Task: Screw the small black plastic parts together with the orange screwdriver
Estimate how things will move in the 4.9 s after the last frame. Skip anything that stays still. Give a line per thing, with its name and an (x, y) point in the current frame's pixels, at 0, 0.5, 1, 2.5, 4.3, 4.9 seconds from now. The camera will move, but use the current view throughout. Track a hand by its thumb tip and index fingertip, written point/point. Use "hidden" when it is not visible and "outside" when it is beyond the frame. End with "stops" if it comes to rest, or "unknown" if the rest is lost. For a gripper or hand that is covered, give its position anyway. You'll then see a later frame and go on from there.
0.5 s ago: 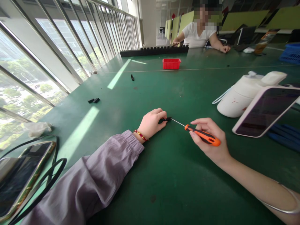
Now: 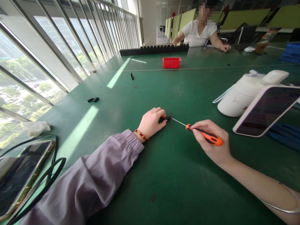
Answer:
orange and black screwdriver: (199, 131) (195, 132) (192, 134) stops
right hand: (193, 131)/(193, 131) (190, 134)/(189, 133) (187, 137)/(186, 135) (187, 137)/(188, 129) stops

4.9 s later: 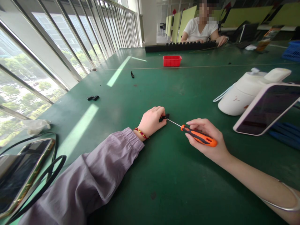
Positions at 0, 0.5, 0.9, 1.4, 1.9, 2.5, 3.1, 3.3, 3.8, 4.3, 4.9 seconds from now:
orange and black screwdriver: (193, 133) (194, 133) (194, 131) (197, 125) (196, 129) (196, 130) stops
right hand: (187, 136)/(187, 127) (187, 135)/(188, 131) (193, 133)/(188, 133) (196, 131)/(202, 123) (193, 131)/(197, 123) (192, 131)/(197, 122) (191, 132)/(195, 125) (190, 134)/(194, 122) (190, 134)/(194, 122) (189, 135)/(192, 123) (189, 134)/(191, 127)

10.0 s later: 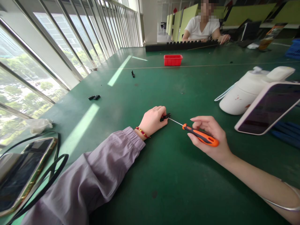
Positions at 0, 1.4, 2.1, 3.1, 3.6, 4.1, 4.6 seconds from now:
orange and black screwdriver: (195, 132) (194, 132) (192, 131) (179, 113) stops
small black plastic part: (166, 117) (166, 117) (165, 117) (172, 115) stops
left hand: (165, 119)/(164, 119) (165, 119)/(164, 119) (165, 119)/(164, 119) (168, 117)/(169, 116) (172, 119)/(170, 119) (172, 118)/(170, 119) (171, 117)/(171, 117)
right hand: (189, 135)/(192, 123) (189, 135)/(190, 126) (188, 135)/(188, 129) (174, 118)/(172, 115) (175, 119)/(174, 117) stops

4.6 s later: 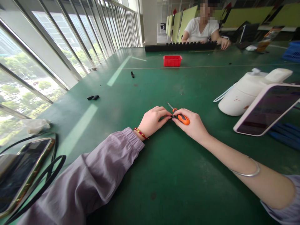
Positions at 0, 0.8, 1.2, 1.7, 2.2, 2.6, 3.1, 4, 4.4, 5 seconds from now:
orange and black screwdriver: (179, 116) (179, 114) (179, 115) (182, 112) (178, 115) (179, 116) (187, 113) (184, 114) stops
small black plastic part: (172, 117) (172, 117) (171, 118) (171, 118) (171, 116) (172, 118) (171, 120) (97, 108) stops
left hand: (171, 117)/(171, 118) (169, 118)/(169, 118) (171, 119)/(170, 119) (168, 117)/(170, 117) (169, 116)/(170, 117) (171, 120)/(172, 119) (171, 124)/(172, 123) (99, 108)/(96, 107) stops
right hand: (174, 120)/(173, 118) (174, 120)/(173, 117) (174, 120)/(173, 118) (176, 116)/(176, 115) (174, 119)/(174, 119) (175, 121)/(174, 119) (182, 118)/(180, 116) (180, 120)/(178, 118) stops

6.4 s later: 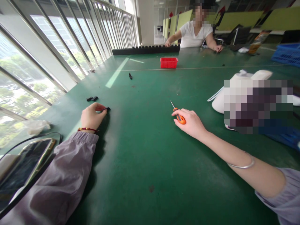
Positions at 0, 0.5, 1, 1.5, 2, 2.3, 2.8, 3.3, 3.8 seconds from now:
orange and black screwdriver: (178, 114) (178, 114) (184, 113) (182, 122) (182, 121) (183, 123) (182, 119) (183, 120) (183, 123)
small black plastic part: (106, 109) (170, 119) (159, 114) stops
left hand: (107, 111)/(106, 109) (166, 122)/(170, 117) (158, 116)/(159, 115) stops
right hand: (175, 120)/(173, 117) (176, 120)/(173, 116) (180, 116)/(181, 113) (177, 124)/(178, 122) (177, 123)/(179, 122) (176, 124)/(179, 123) (180, 123)/(184, 114) (179, 123)/(183, 114) (177, 123)/(177, 120)

